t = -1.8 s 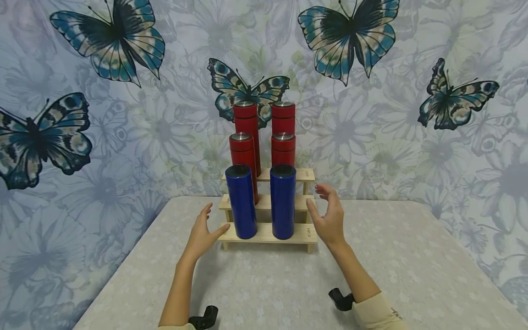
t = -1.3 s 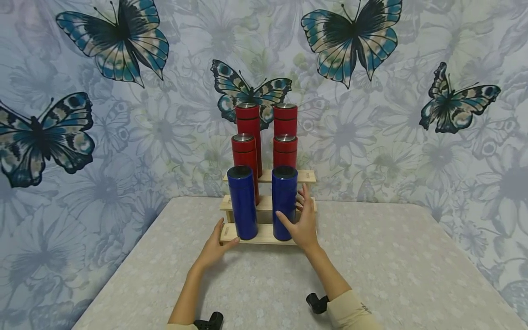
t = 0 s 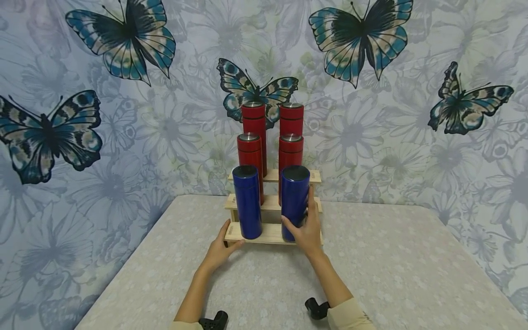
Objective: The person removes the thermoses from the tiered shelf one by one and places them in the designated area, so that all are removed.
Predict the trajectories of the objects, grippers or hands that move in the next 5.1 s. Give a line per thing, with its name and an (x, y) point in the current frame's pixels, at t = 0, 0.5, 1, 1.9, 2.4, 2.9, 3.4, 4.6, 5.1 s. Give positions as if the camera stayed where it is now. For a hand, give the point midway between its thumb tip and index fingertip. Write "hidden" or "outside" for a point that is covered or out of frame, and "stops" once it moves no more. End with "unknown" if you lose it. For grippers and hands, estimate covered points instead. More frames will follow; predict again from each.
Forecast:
blue thermos: (295, 203) (335, 186) (359, 188) (355, 202) (356, 203) (348, 202) (343, 203) (339, 205) (339, 205)
right hand: (289, 204) (330, 191) (353, 190) (350, 201) (350, 203) (343, 202) (340, 198) (245, 196) (243, 199)

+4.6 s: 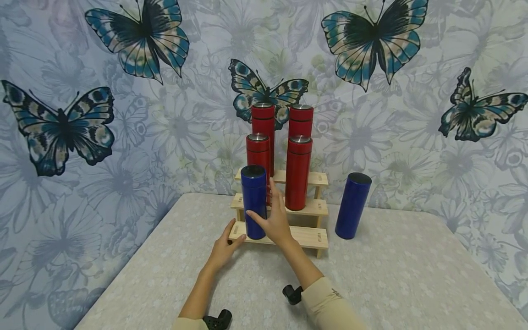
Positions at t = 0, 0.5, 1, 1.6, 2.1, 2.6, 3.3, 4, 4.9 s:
blue thermos: (255, 202) (254, 202) (264, 207) (326, 197) (394, 190) (395, 205) (386, 207) (387, 209) (386, 215)
right hand: (253, 196) (251, 199) (261, 206) (325, 199) (392, 192) (393, 204) (385, 205) (386, 207) (350, 195)

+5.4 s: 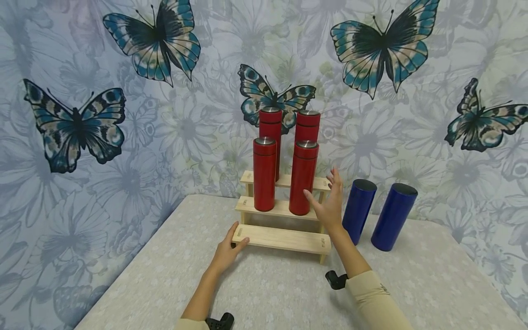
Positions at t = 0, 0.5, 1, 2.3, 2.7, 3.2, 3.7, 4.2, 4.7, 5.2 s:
glossy red thermos: (303, 178) (303, 178) (303, 178) (331, 186) (395, 182) (463, 194) (442, 210) (435, 222) stops
right hand: (313, 179) (302, 172) (300, 174) (326, 189) (389, 184) (457, 196) (439, 208) (432, 220) stops

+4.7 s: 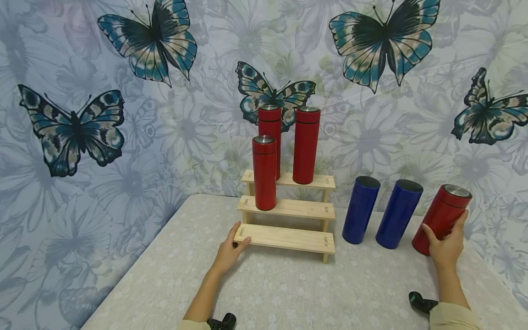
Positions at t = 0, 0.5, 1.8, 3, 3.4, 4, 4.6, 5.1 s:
glossy red thermos: (441, 219) (439, 220) (429, 221) stops
glossy red thermos: (265, 173) (265, 173) (265, 173) (265, 173) (264, 173) (265, 174) (272, 183) (300, 200)
right hand: (437, 218) (436, 218) (382, 184) (271, 164) (260, 168) (261, 169) (269, 184) (299, 201)

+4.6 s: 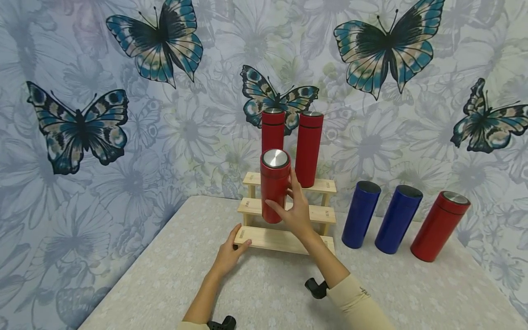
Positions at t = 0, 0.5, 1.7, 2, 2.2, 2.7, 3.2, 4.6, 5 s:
glossy red thermos: (275, 186) (303, 203) (441, 241) (465, 246) (469, 251) (468, 254) (467, 254) (470, 250) (470, 250)
right hand: (273, 186) (303, 204) (443, 240) (466, 244) (470, 250) (468, 251) (469, 250) (348, 196) (329, 170)

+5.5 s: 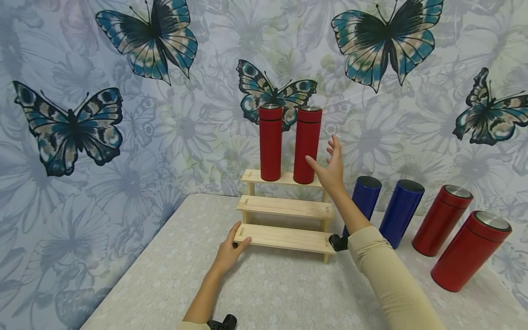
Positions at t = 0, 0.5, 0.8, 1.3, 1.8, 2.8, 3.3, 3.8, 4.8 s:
matte red thermos: (307, 145) (307, 145) (307, 146) (310, 150) (330, 169) (425, 231) (422, 243) stops
right hand: (314, 145) (304, 144) (303, 143) (307, 149) (329, 170) (426, 231) (422, 241) (423, 237) (308, 180)

